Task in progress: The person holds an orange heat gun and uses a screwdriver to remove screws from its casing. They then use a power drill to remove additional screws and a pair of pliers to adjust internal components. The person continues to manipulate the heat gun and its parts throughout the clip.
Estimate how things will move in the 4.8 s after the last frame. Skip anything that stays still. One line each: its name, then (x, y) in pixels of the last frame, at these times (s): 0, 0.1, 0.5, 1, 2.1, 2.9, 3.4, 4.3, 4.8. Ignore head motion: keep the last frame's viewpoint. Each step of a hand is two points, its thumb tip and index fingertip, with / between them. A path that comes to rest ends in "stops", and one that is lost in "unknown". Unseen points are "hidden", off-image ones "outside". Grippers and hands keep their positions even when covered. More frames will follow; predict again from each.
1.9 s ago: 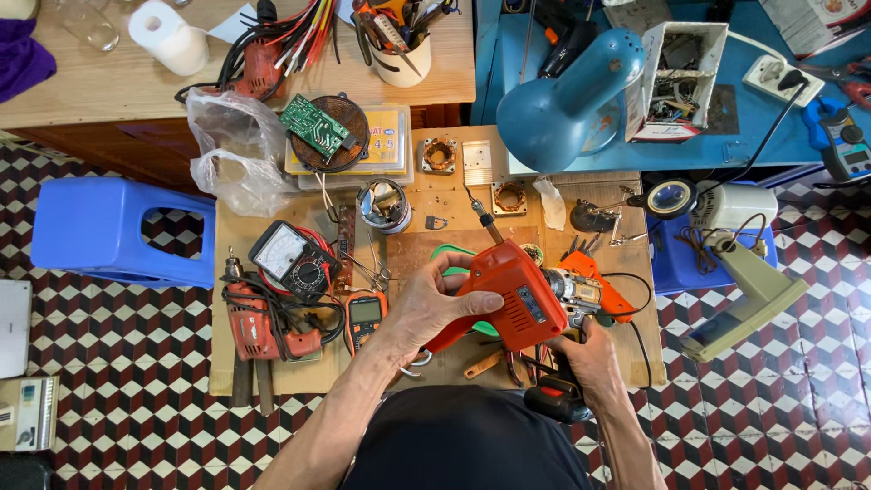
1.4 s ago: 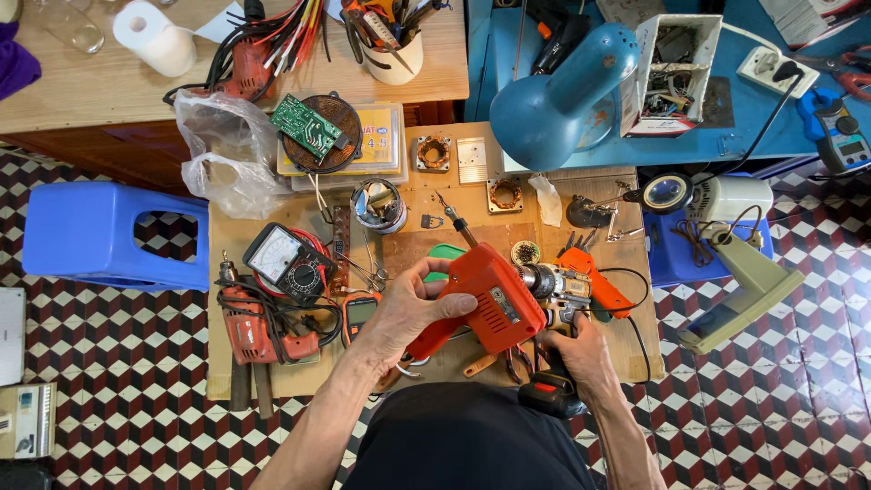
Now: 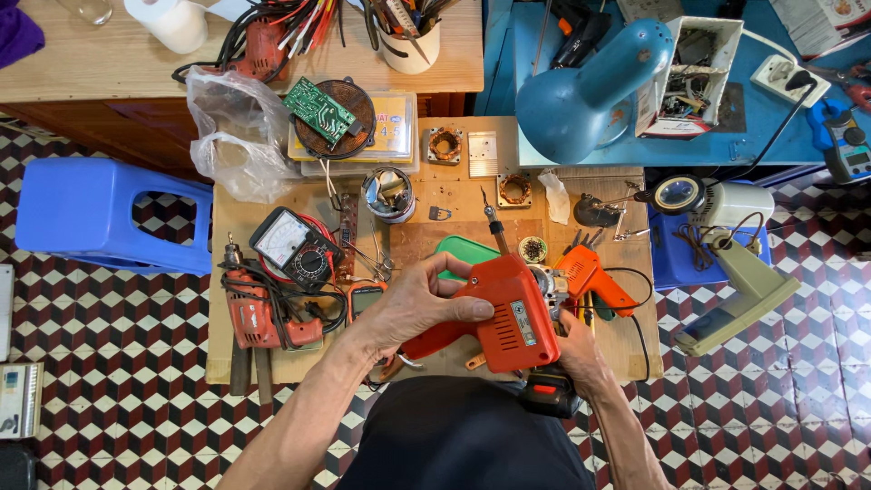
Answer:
orange soldering heat gun with shiny label: (501, 313) (494, 319) (477, 310) (498, 267) (511, 280) (526, 286) (529, 279) stops
yellow and black cordless drill: (555, 316) (549, 327) (533, 357) (552, 331) (550, 316) stops
left hand: (486, 310)/(481, 278) (479, 316)/(474, 281) (458, 306)/(453, 277) (481, 264)/(466, 243) (500, 281)/(469, 260) (515, 285)/(478, 267) (522, 279)/(482, 266) (516, 279)/(480, 266) (514, 278)/(477, 268)
right hand: (531, 333)/(533, 320) (524, 330)/(527, 320) (496, 330)/(491, 313) (509, 300)/(499, 273) (503, 302)/(503, 295) (519, 282)/(508, 270) (510, 285)/(501, 284) (509, 278)/(516, 286) (512, 281)/(521, 286)

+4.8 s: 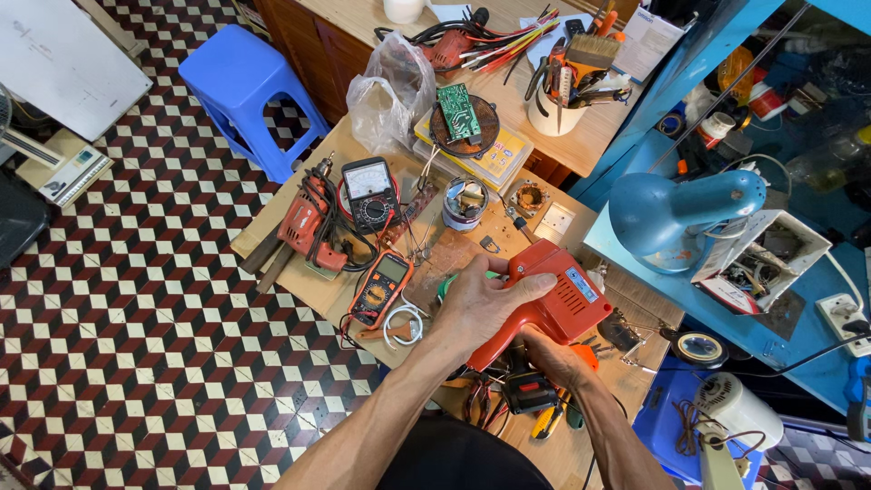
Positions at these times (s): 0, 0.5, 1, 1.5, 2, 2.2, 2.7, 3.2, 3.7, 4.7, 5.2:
orange soldering heat gun with shiny label: (548, 295) (550, 295) (550, 296) (548, 296) (545, 296) (544, 296) (530, 284) (551, 280) (549, 262) (545, 225) (550, 219)
yellow and black cordless drill: (525, 377) (527, 377) (525, 378) (523, 379) (525, 378) (526, 379) (555, 365) (622, 439) (594, 413) (592, 426) (592, 426)
left hand: (545, 282)/(513, 272) (548, 281)/(517, 271) (547, 284)/(518, 274) (547, 282)/(517, 272) (542, 283)/(515, 272) (536, 280)/(517, 272) (501, 263)/(513, 259) (528, 253)/(542, 269) (522, 249)/(557, 263) (517, 208)/(554, 222) (521, 199)/(553, 214)
right hand: (518, 331)/(522, 341) (518, 332)/(520, 341) (518, 331)/(520, 340) (517, 329)/(510, 337) (505, 336)/(509, 340) (502, 342)/(504, 342) (534, 351)/(538, 339) (597, 443)/(623, 450) (573, 411)/(605, 429) (524, 310)/(522, 311) (541, 289)/(535, 287)

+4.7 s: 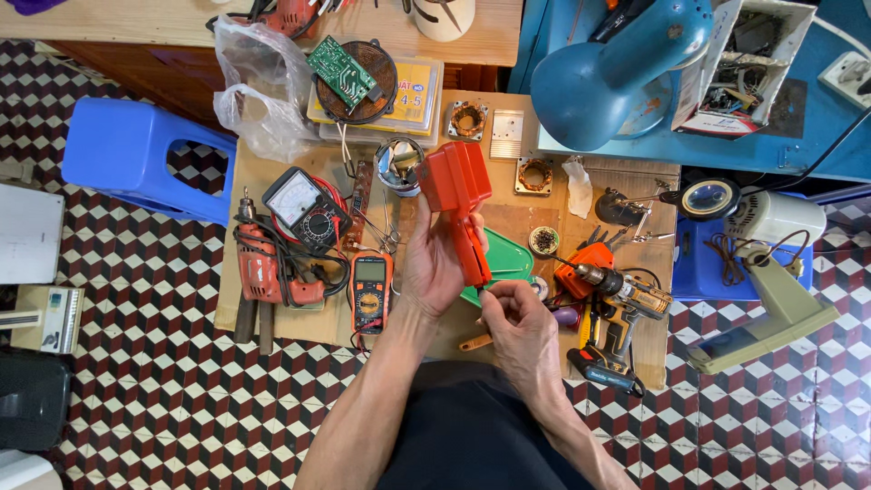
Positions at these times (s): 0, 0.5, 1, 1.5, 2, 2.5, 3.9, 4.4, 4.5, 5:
orange soldering heat gun with shiny label: (459, 195) (457, 191) (456, 196) (461, 192) (466, 210) (462, 226) (476, 233) (477, 236) (464, 224) (475, 232)
yellow and black cordless drill: (619, 316) (619, 316) (619, 316) (619, 316) (619, 316) (619, 316) (619, 316) (619, 316) (619, 316) (642, 326)
left hand: (417, 198)/(465, 187) (414, 189)/(458, 185) (413, 189)/(461, 187) (424, 194)/(444, 184) (414, 205)/(436, 204) (454, 262)/(465, 278) (468, 269)/(475, 279) (470, 279)/(473, 281) (465, 271)/(468, 272) (469, 275)/(475, 278)
right hand: (484, 297)/(485, 294) (485, 276)/(482, 268) (475, 268)/(477, 262) (480, 268)/(478, 255) (473, 281)/(463, 272) (469, 285)/(458, 279) (478, 309)/(473, 308) (471, 311)/(469, 311) (519, 312)/(530, 305) (616, 344)/(637, 350)

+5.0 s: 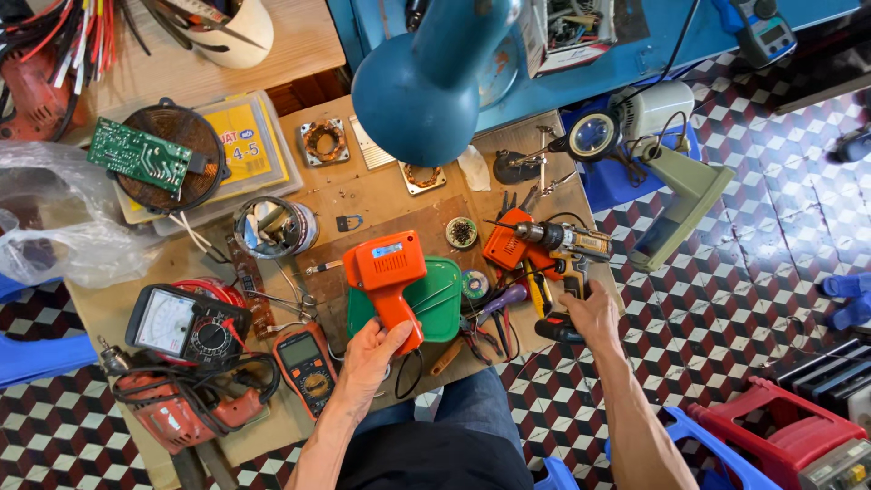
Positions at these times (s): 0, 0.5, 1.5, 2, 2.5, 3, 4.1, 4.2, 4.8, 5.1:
orange soldering heat gun with shiny label: (386, 272) (382, 274) (403, 288) (417, 299) (384, 300) (322, 304) (355, 307) (360, 308) (373, 312) (373, 311)
yellow and black cordless drill: (574, 267) (608, 298) (550, 302) stops
purple-handled screwdriver: (495, 305) (495, 305) (495, 305) (495, 305) (495, 305) (495, 305) (526, 312) (508, 314) (419, 327) (399, 337)
left hand: (403, 325)/(410, 317) (399, 324)/(405, 316) (394, 356)/(399, 345) (390, 361)/(395, 344) (365, 338)/(334, 312) (369, 354)/(372, 363) (388, 347)/(406, 353) (391, 347)/(408, 353) (398, 349)/(417, 356) (397, 348)/(417, 354)
right hand: (560, 294)/(578, 288) (570, 312)/(583, 328) (455, 271)/(437, 252) (445, 285)/(434, 267) (387, 316)/(422, 293) (514, 308)/(511, 291) (542, 323)/(555, 299) (524, 325)/(538, 300) (429, 328)/(441, 305) (407, 345)/(403, 329)

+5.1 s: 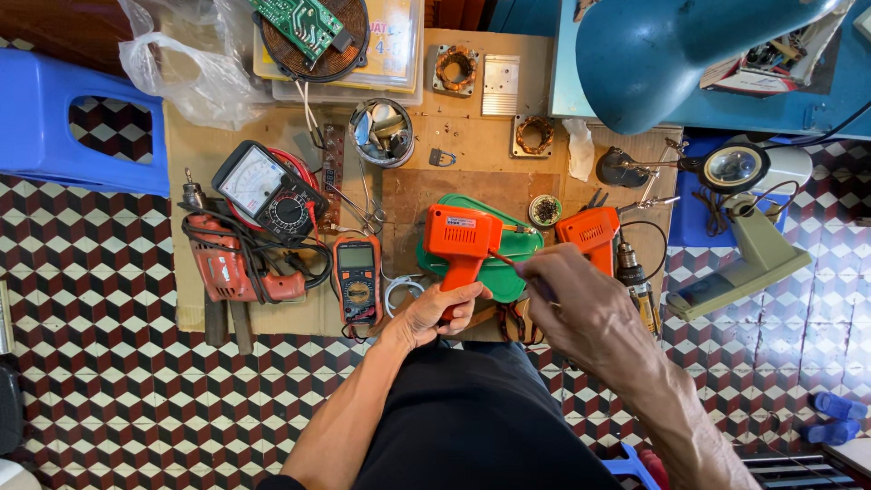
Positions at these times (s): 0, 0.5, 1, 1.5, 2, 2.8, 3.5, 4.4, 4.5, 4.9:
purple-handled screwdriver: (528, 274) (508, 265) (516, 269) (513, 271) (510, 268) (467, 236) (430, 226) (436, 211) (438, 211) (458, 217)
right hand: (526, 284)/(529, 268) (508, 281)/(535, 284) (502, 276)/(538, 274) (497, 276)/(537, 282) (495, 268)/(533, 279) (472, 240)/(500, 223) (434, 232)/(453, 218) (432, 218)/(454, 208) (431, 216)/(455, 206) (453, 222)/(481, 199)

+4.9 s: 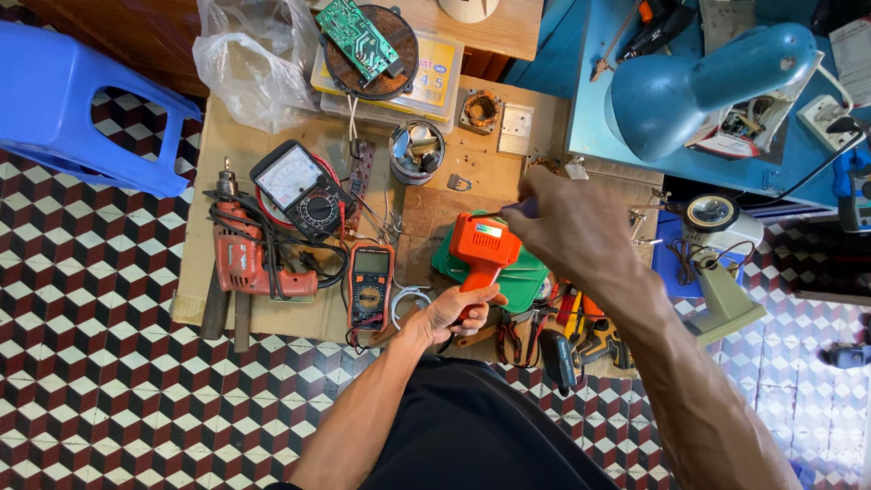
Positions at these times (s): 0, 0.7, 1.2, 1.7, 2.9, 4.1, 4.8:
purple-handled screwdriver: (517, 210) (569, 277) (548, 267) (554, 261) (560, 256) (572, 301) (613, 328)
left hand: (492, 287)/(503, 305) (492, 285)/(501, 304) (492, 283)/(502, 302) (492, 281)/(502, 300) (489, 279)/(499, 297) (502, 292)/(495, 295) (513, 296)/(508, 288)
right hand: (511, 214)/(533, 200) (565, 281)/(586, 277) (550, 277)/(552, 268) (539, 261)/(561, 258) (550, 259)/(570, 261) (584, 312)/(585, 324) (618, 336)/(608, 323)

